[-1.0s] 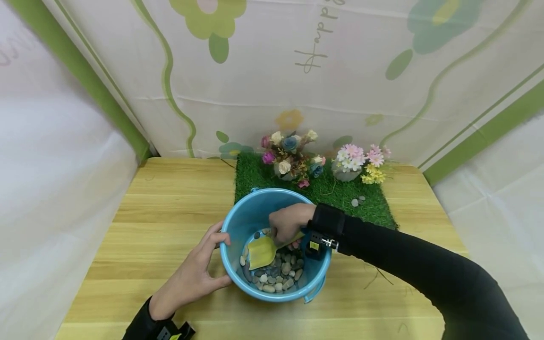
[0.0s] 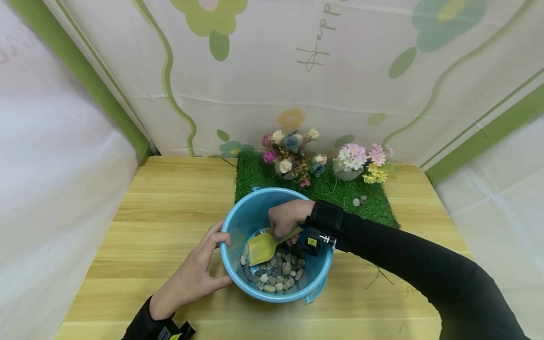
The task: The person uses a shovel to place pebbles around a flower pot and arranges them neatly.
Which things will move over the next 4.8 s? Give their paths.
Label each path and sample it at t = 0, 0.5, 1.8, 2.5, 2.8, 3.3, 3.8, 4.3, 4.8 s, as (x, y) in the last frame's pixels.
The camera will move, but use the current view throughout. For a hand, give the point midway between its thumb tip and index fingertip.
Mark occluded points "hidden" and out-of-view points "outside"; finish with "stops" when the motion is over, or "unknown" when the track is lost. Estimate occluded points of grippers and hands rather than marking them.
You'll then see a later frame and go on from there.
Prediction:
yellow shovel: (264, 247) (263, 247) (262, 253) (263, 254) (264, 254) (261, 253) (262, 261) (265, 259) (268, 258)
dark gray oval pebble: (248, 273) (248, 273) (248, 273) (248, 273) (248, 273) (248, 273) (254, 281) stops
right hand: (282, 242) (281, 241) (281, 245) (281, 248) (285, 242) (282, 243) (282, 255) (288, 249) (291, 247)

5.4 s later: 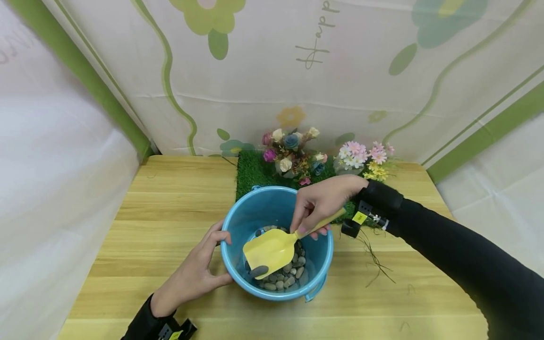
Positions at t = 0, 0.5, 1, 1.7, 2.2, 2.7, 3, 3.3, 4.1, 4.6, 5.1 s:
yellow shovel: (274, 248) (295, 226) (334, 199) (370, 194) (371, 197) (373, 199) (372, 198) (373, 198) (379, 196) (369, 191) (323, 180)
dark gray oval pebble: (259, 271) (277, 244) (316, 209) (353, 194) (353, 197) stops
right hand: (298, 236) (323, 219) (364, 199) (398, 202) (394, 206) (393, 205) (392, 207) (392, 207) (396, 202) (394, 198) (352, 188)

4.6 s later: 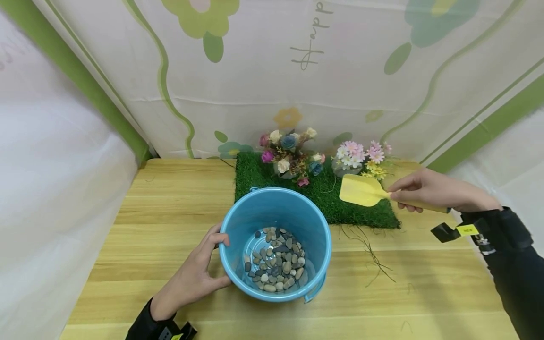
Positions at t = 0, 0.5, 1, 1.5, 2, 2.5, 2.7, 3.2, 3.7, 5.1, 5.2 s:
yellow shovel: (366, 191) (320, 181) (281, 207) (275, 234) (269, 239) (266, 244) (264, 247) (263, 254) (263, 256) stops
light gray oval pebble: hidden hidden hidden hidden hidden hidden (251, 262) (251, 264) (251, 269) (246, 276) (246, 275)
right hand: (391, 197) (349, 188) (305, 211) (294, 229) (281, 233) (278, 238) (280, 241) (281, 248) (282, 250) (279, 254) (279, 254)

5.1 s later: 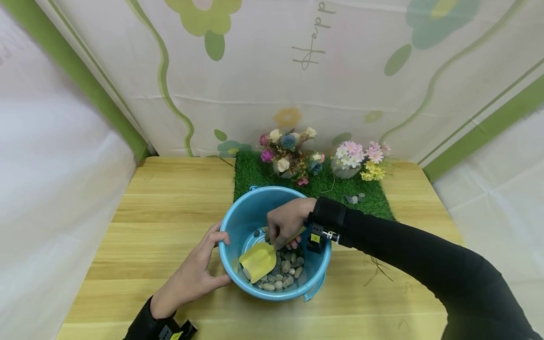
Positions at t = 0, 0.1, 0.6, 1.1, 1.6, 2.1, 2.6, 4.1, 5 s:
yellow shovel: (261, 259) (261, 259) (261, 260) (262, 260) (262, 255) (269, 246) (295, 216) (369, 201) (367, 203)
light gray oval pebble: (246, 274) (247, 274) (247, 275) (248, 277) (244, 274) (247, 264) (272, 228) (369, 204) (343, 192)
right hand: (279, 252) (279, 252) (282, 249) (279, 246) (280, 236) (291, 230) (322, 210) (395, 208) (392, 211)

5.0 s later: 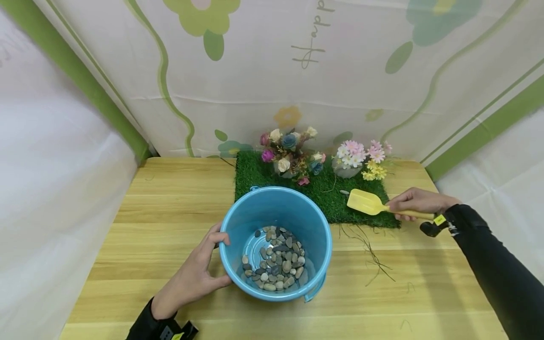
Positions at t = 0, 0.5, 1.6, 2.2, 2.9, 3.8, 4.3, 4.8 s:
yellow shovel: (369, 203) (356, 197) (289, 207) (270, 229) (274, 235) (273, 238) (274, 241) (266, 244)
right hand: (394, 210) (383, 204) (315, 203) (294, 223) (281, 225) (281, 227) (279, 229) (282, 237)

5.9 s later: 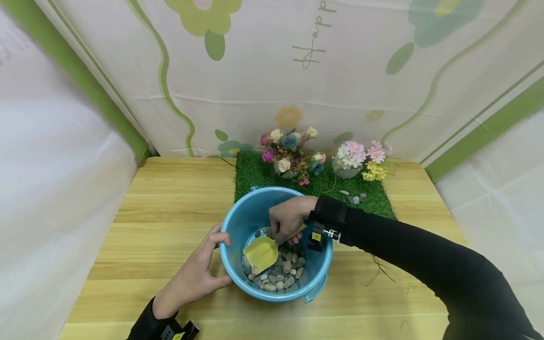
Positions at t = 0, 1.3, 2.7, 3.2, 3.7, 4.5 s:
yellow shovel: (264, 253) (264, 260) (263, 255) (271, 246) (295, 226) (353, 193)
round beige pebble: (255, 270) (259, 278) (256, 274) (263, 265) (283, 243) (338, 199)
small tan pebble: (251, 276) (252, 280) (248, 276) (253, 265) (275, 242) (331, 196)
right hand: (284, 244) (282, 249) (283, 238) (296, 231) (323, 218) (382, 196)

